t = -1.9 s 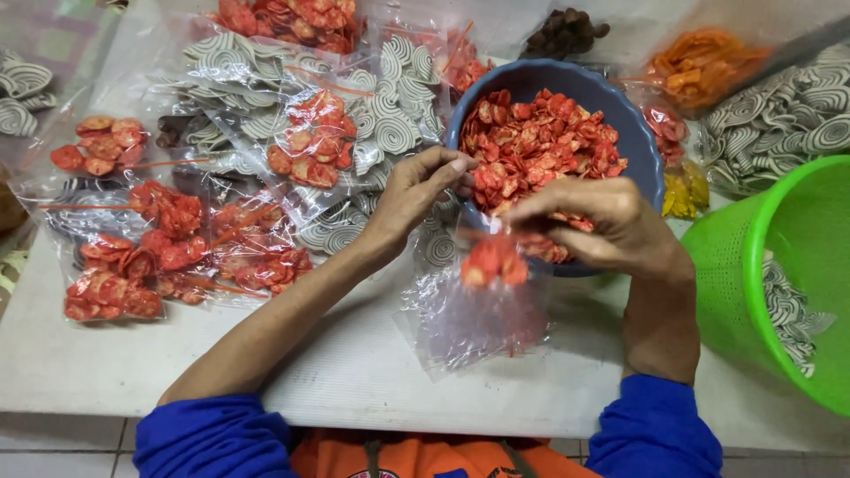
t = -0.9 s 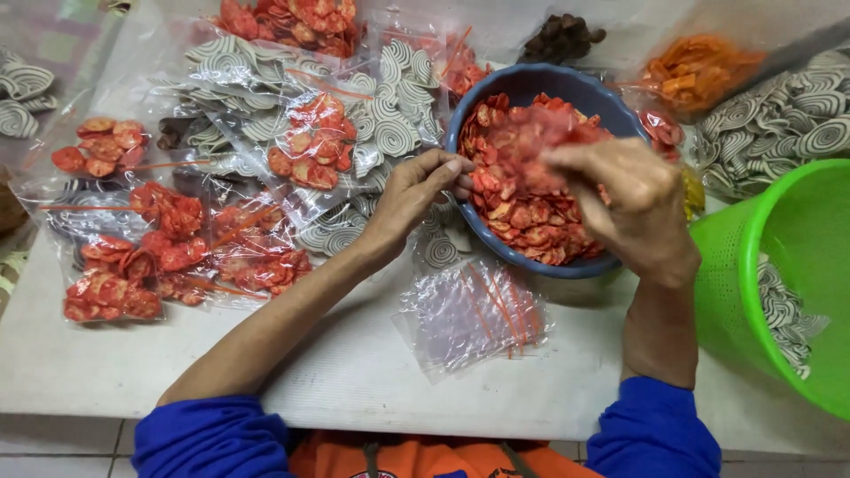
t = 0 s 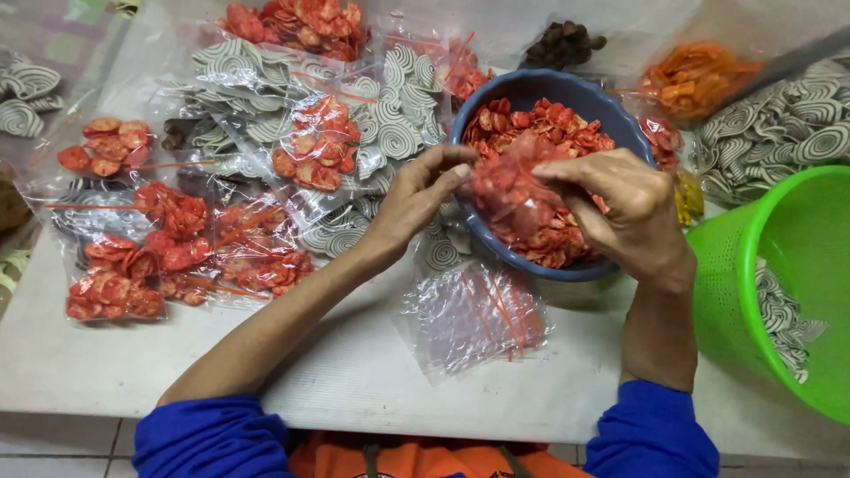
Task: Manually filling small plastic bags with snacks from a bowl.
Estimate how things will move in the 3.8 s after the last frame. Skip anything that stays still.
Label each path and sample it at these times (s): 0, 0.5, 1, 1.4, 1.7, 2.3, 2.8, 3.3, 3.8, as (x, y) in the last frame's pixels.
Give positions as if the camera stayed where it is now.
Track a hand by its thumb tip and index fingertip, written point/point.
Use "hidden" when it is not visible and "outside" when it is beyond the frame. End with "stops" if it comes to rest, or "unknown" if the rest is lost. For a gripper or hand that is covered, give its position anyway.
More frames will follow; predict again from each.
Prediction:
small clear zip bag of red chips: (511, 189) (510, 233) (502, 227) (495, 225) (487, 237) (491, 235) (491, 243) (499, 199) (488, 206)
left hand: (461, 169)/(476, 161) (498, 225)/(503, 211) (489, 212)/(496, 202) (491, 211)/(498, 200) (491, 207)/(493, 203) (496, 199)/(501, 194) (498, 209)/(502, 205) (475, 198)/(478, 203) (473, 197)/(475, 183)
right hand: (553, 187)/(539, 171) (535, 225)/(522, 208) (525, 225)/(509, 182) (515, 228)/(498, 177) (509, 242)/(495, 168) (509, 230)/(514, 230) (501, 249)/(512, 249) (522, 198)/(503, 189) (516, 209)/(504, 208)

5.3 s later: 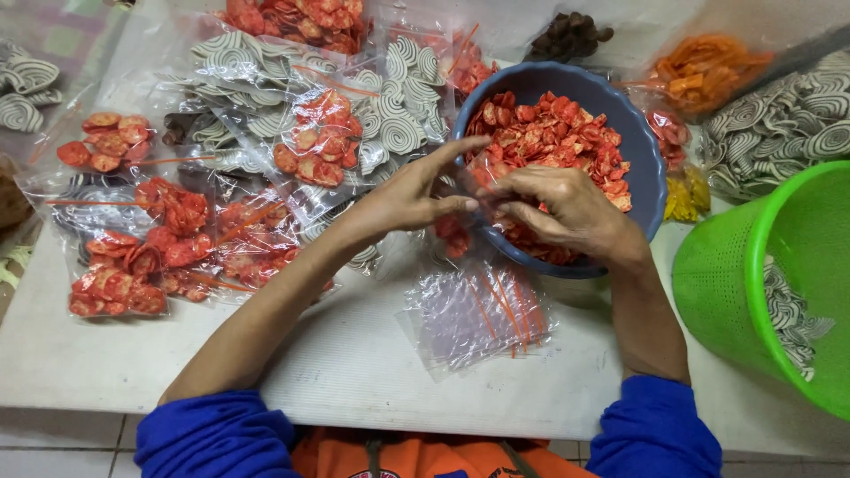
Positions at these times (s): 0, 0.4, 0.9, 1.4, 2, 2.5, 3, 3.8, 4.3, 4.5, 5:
small clear zip bag of red chips: (467, 212) (472, 231) (476, 215) (476, 222) (477, 231) (481, 238) (483, 240) (483, 240) (483, 239) (481, 239) (466, 240)
left hand: (476, 208)/(486, 142) (469, 210)/(477, 192) (468, 190)/(470, 191) (460, 202)/(468, 198) (465, 217)/(474, 208) (466, 215)/(478, 211) (472, 217)/(480, 217) (477, 221)/(485, 217) (478, 222)/(487, 215) (477, 222)/(483, 215) (476, 223)/(474, 175)
right hand: (500, 204)/(483, 198) (499, 205)/(487, 205) (531, 163)/(516, 149) (542, 224)/(524, 206) (547, 203)/(536, 187) (518, 220)/(502, 195) (511, 230)/(497, 220) (502, 232)/(489, 210) (504, 225)/(482, 199) (501, 226)/(479, 196) (508, 232)/(486, 193)

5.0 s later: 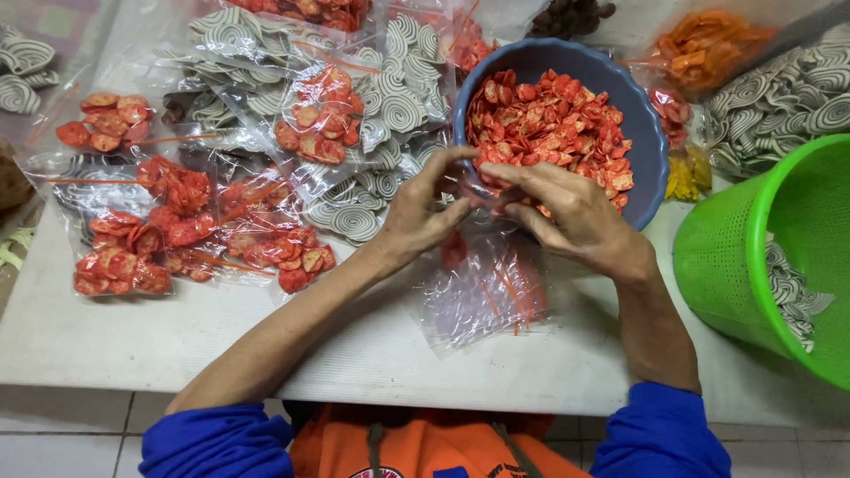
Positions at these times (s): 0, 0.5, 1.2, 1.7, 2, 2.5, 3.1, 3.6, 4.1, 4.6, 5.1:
left hand: (477, 201)/(475, 152) (477, 204)/(478, 196) (479, 197)/(475, 191) (479, 202)/(476, 190) (478, 203)/(474, 194) (470, 197)/(469, 183) (471, 212)/(479, 201) (472, 213)/(482, 192) (473, 216)/(483, 197) stops
right hand: (510, 207)/(487, 167) (501, 201)/(479, 164) (498, 215)/(469, 177) (497, 201)/(470, 157) (494, 207)/(465, 167) (482, 226)/(452, 168) (484, 213)/(461, 162) (502, 195)/(481, 145) (526, 164)/(511, 121) (534, 160)/(534, 156) (526, 163)/(528, 157)

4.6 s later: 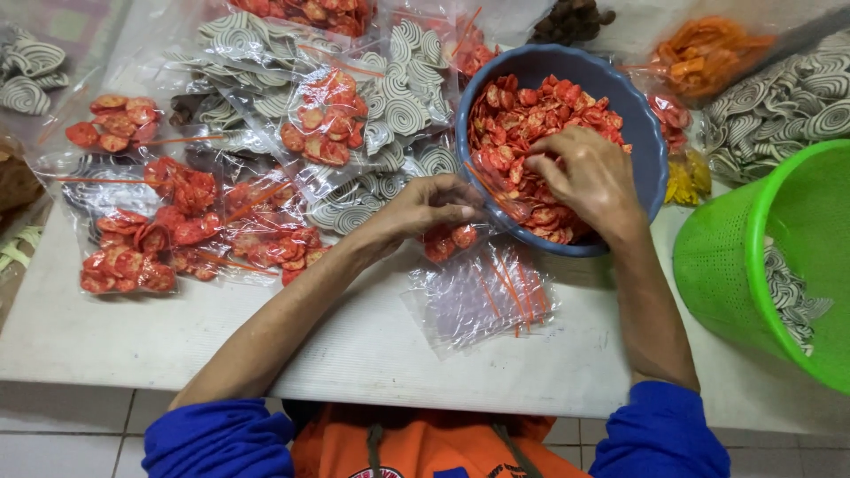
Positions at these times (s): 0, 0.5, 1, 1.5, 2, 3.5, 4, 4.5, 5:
right hand: (538, 162)/(538, 158) (529, 165)/(531, 158) (537, 169)/(531, 159) (521, 181)/(516, 176) (508, 190)/(504, 186) (514, 194)/(497, 166) (501, 200)/(479, 169) (498, 207)/(474, 168) (503, 201)/(480, 163)

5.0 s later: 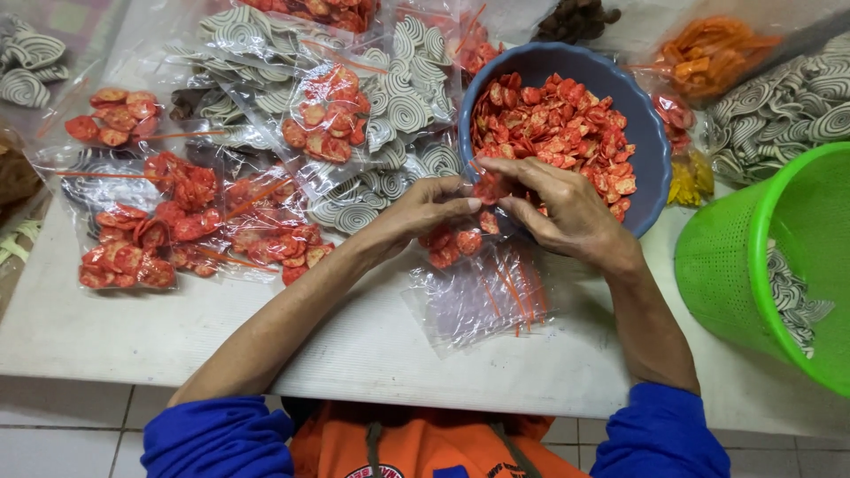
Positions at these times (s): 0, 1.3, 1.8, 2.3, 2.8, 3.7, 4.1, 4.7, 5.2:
right hand: (506, 201)/(484, 162) (503, 200)/(476, 164) (494, 206)/(471, 170) (499, 199)/(476, 161) (497, 202)/(474, 170) (490, 201)/(471, 175) (491, 199)/(469, 176) (489, 194)/(465, 170) (497, 193)/(473, 170)

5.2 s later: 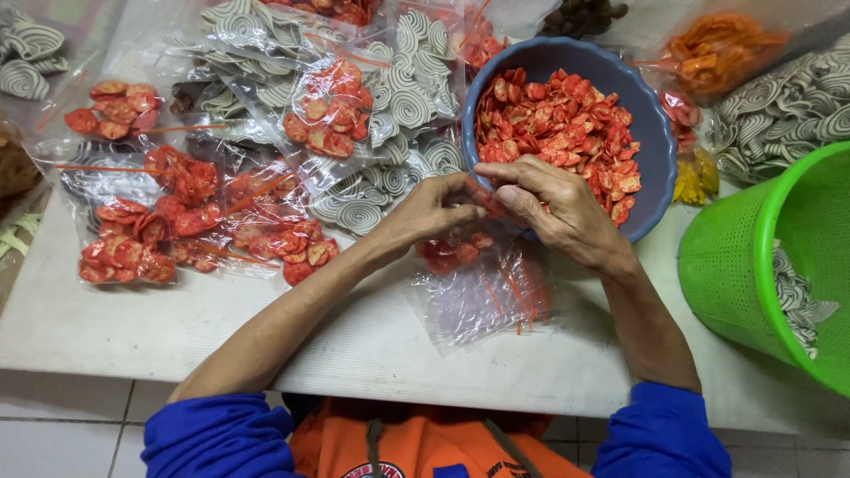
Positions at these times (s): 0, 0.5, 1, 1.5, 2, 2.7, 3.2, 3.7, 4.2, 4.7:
small clear zip bag of red chips: (469, 228) (468, 229) (466, 223) (465, 224) (465, 227) (476, 217) (484, 211) stops
left hand: (486, 214)/(490, 204) (483, 210)/(487, 202) (481, 184)/(489, 184) (480, 187)/(488, 185) (481, 192)/(488, 185) (479, 196)/(486, 197) stops
right hand: (502, 190)/(477, 167) (498, 206)/(479, 163) (496, 200)/(471, 158) (487, 212)/(463, 174) (496, 208)/(463, 171) (502, 186)/(482, 147) (544, 154)/(523, 133) (526, 191)/(532, 187) (561, 160)/(559, 154) (546, 166)/(543, 161)

